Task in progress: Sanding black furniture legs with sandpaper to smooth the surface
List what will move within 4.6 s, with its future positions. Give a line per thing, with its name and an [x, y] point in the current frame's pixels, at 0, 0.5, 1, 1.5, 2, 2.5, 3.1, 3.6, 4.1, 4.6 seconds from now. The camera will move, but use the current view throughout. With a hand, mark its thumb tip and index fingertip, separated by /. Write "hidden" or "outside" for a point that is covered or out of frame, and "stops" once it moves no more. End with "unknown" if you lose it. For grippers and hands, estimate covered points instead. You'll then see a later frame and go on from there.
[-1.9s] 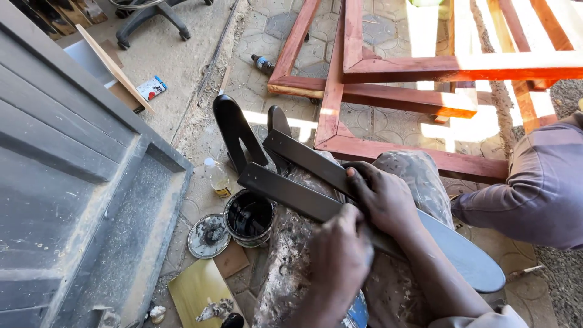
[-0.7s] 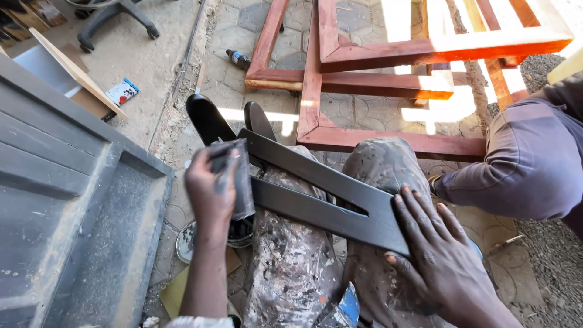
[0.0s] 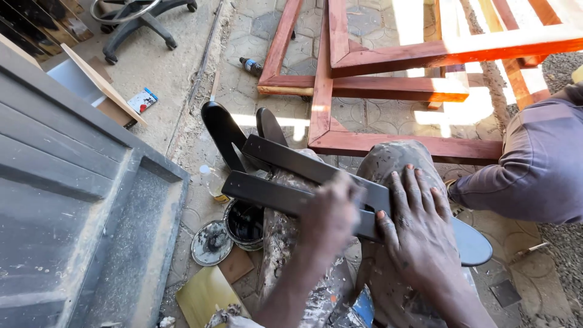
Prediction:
black forked wooden furniture leg: [355, 205] [349, 195] [344, 193] [346, 193] [344, 195] [337, 194] [336, 201] [333, 198] [339, 195] [331, 201]
folded dark sandpaper: [351, 190] [364, 196] [378, 195] [379, 195] [372, 208] [352, 197] [234, 161] [235, 153] [253, 161] [216, 158]
left hand: [348, 185]/[340, 185] [345, 193]/[346, 194] [356, 196]/[364, 195] [361, 198]/[366, 197] [362, 206]/[358, 207] [342, 192]/[342, 199] [228, 142]/[223, 148] [231, 142]/[228, 143] [246, 146]/[243, 152] [211, 139]/[206, 142]
right hand: [381, 215]/[400, 174] [378, 213]/[397, 176] [391, 207]/[400, 177] [391, 206]/[399, 177] [390, 210]/[398, 179] [385, 207]/[392, 179] [339, 197]/[358, 167] [341, 176]/[343, 171] [320, 203]/[334, 156] [320, 200]/[331, 169]

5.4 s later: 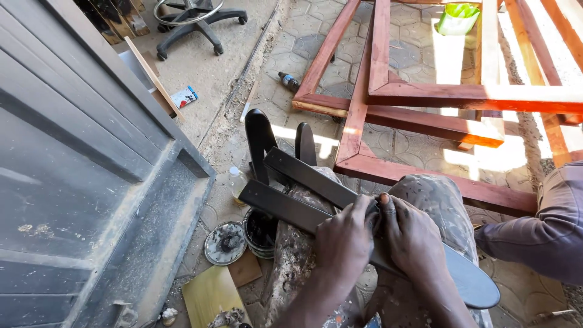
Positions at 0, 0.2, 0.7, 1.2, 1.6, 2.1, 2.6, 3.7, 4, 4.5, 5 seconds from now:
black forked wooden furniture leg: [364, 226] [367, 222] [365, 223] [368, 229] [373, 229] [359, 221] [396, 233] [397, 259] [395, 254] [392, 261] [389, 264]
folded dark sandpaper: [372, 214] [287, 162] [329, 182] [366, 209] [225, 194] [233, 191] [256, 175] [352, 176] [352, 162] [338, 172] [332, 152]
left hand: [349, 207]/[357, 186] [288, 155]/[282, 153] [324, 178]/[318, 176] [353, 198]/[347, 195] [218, 179]/[223, 188] [221, 184]/[229, 183] [243, 166]/[232, 144] [357, 167]/[353, 175] [354, 155]/[351, 163] [335, 140]/[329, 147] [333, 139]/[328, 143]
right hand: [385, 203]/[386, 211] [385, 201]/[385, 209] [394, 196]/[388, 207] [393, 201]/[390, 203] [335, 258]/[346, 192] [266, 210]/[254, 161] [353, 169]/[352, 151] [369, 190]/[366, 173] [372, 191]/[365, 170] [378, 194]/[371, 180] [377, 181]/[365, 183]

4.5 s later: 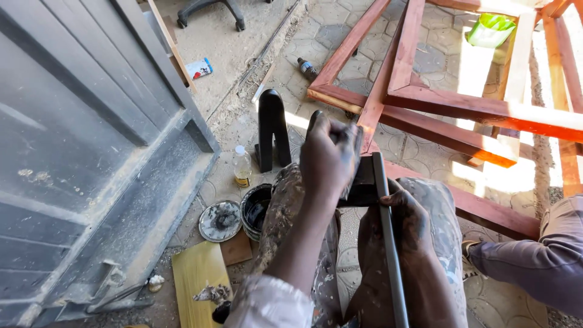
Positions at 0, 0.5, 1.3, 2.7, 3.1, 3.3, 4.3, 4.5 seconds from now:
black forked wooden furniture leg: [392, 260] [389, 263] [390, 257] [392, 263] [395, 260] [395, 258] [424, 188] [414, 191]
folded dark sandpaper: [351, 164] [347, 143] [360, 176] [356, 186] [322, 191] [359, 190] [270, 186] [277, 180]
left hand: [353, 131]/[345, 138] [350, 130]/[344, 134] [359, 171]/[356, 175] [354, 174]/[352, 177] [322, 170]/[319, 166] [355, 176]/[353, 176] [262, 186]/[266, 173] [277, 198]/[287, 182]
right hand: [387, 192]/[381, 178] [388, 179]/[374, 180] [373, 155]/[374, 164] [377, 157]/[375, 165] [376, 151]/[372, 164] [381, 152]/[380, 166] [330, 230]/[326, 210] [328, 237]/[337, 218]

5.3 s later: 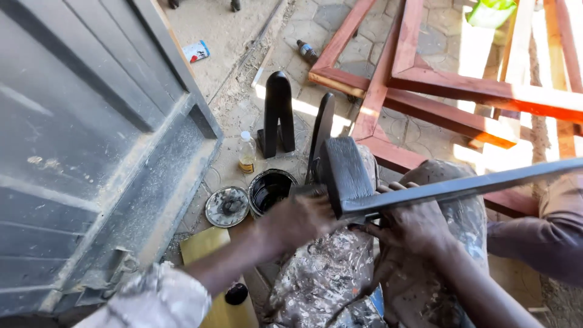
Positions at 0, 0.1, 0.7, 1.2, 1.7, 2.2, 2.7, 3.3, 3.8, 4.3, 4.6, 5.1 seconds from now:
black forked wooden furniture leg: [451, 190] [453, 194] [463, 219] [468, 210] [478, 212] [477, 208] [482, 215] [446, 209] [438, 200] [499, 214] [535, 212] [542, 174]
folded dark sandpaper: [310, 194] [304, 166] [276, 156] [344, 185] [344, 211] [360, 207] [320, 156] [318, 200] [318, 199] [339, 193] [367, 208] [361, 196]
left hand: [329, 202]/[347, 198] [320, 184]/[323, 179] [271, 166]/[278, 139] [341, 208]/[359, 179] [337, 229]/[342, 181] [373, 199]/[365, 202] [322, 157]/[329, 148] [326, 190]/[318, 175] [322, 187]/[322, 191] [364, 198]/[341, 189] [384, 214]/[362, 186] [365, 204]/[362, 192]
right hand: [370, 231]/[386, 210] [371, 229]/[390, 211] [374, 253]/[374, 211] [383, 277]/[389, 234] [390, 195]/[379, 184] [403, 198]/[383, 178] [404, 200]/[384, 178] [370, 186]/[361, 150] [363, 169]/[365, 165] [450, 218]/[480, 224] [461, 230]/[453, 220] [427, 200]/[437, 196]

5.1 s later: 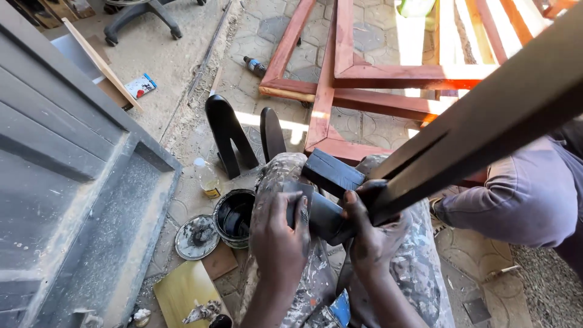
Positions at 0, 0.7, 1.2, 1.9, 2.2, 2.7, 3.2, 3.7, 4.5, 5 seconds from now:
black forked wooden furniture leg: [442, 150] [448, 191] [460, 206] [460, 207] [458, 221] [429, 243] [409, 249] [399, 242] [411, 243] [412, 246]
folded dark sandpaper: [299, 202] [336, 199] [338, 214] [266, 202] [256, 231] [297, 206] [279, 212] [243, 194] [285, 182] [287, 177]
left hand: [305, 210]/[298, 199] [323, 214]/[333, 198] [322, 228]/[331, 205] [269, 206]/[270, 184] [260, 217]/[255, 197] [310, 207]/[307, 190] [284, 201]/[285, 187] [243, 184]/[230, 153] [284, 172]/[280, 177] [298, 194]/[292, 190]
right hand: [353, 195]/[364, 189] [389, 202]/[377, 204] [387, 214]/[378, 205] [396, 215]/[379, 203] [399, 225]/[385, 211] [386, 235]/[384, 221] [328, 258]/[325, 223] [273, 216]/[288, 155] [283, 196]/[289, 167] [280, 203]/[276, 187]

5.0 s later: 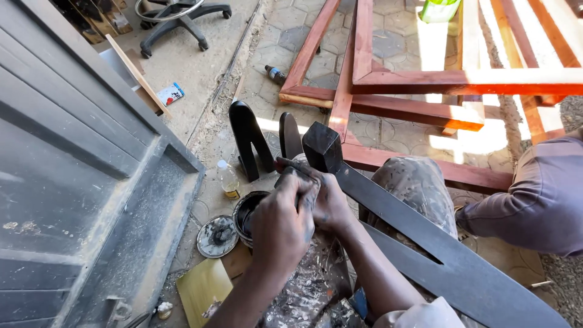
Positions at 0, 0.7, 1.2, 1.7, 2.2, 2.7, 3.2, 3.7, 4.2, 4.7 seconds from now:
black forked wooden furniture leg: [417, 241] [420, 251] [405, 240] [406, 242] [409, 240] [410, 244] [407, 240] [408, 249] [405, 243] [405, 234]
folded dark sandpaper: [299, 173] [259, 174] [299, 132] [310, 125] [318, 128] [286, 122] [297, 137] [311, 142] [326, 151] [295, 153]
left hand: [309, 188]/[303, 185] [264, 162]/[262, 164] [305, 126]/[300, 131] [316, 122]/[311, 124] [322, 123]/[324, 123] [289, 112]/[289, 108] [305, 132]/[296, 139] [312, 130]/[306, 135] [308, 140]/[310, 142] [302, 133]/[298, 132]
right hand: [293, 198]/[289, 183] [288, 209]/[304, 178] [296, 154]/[308, 131] [297, 152]/[310, 146] [295, 161]/[310, 144] [289, 158]/[308, 130] [297, 161]/[304, 145] [297, 163]/[310, 156] [299, 162]/[307, 154] [294, 160]/[308, 129]

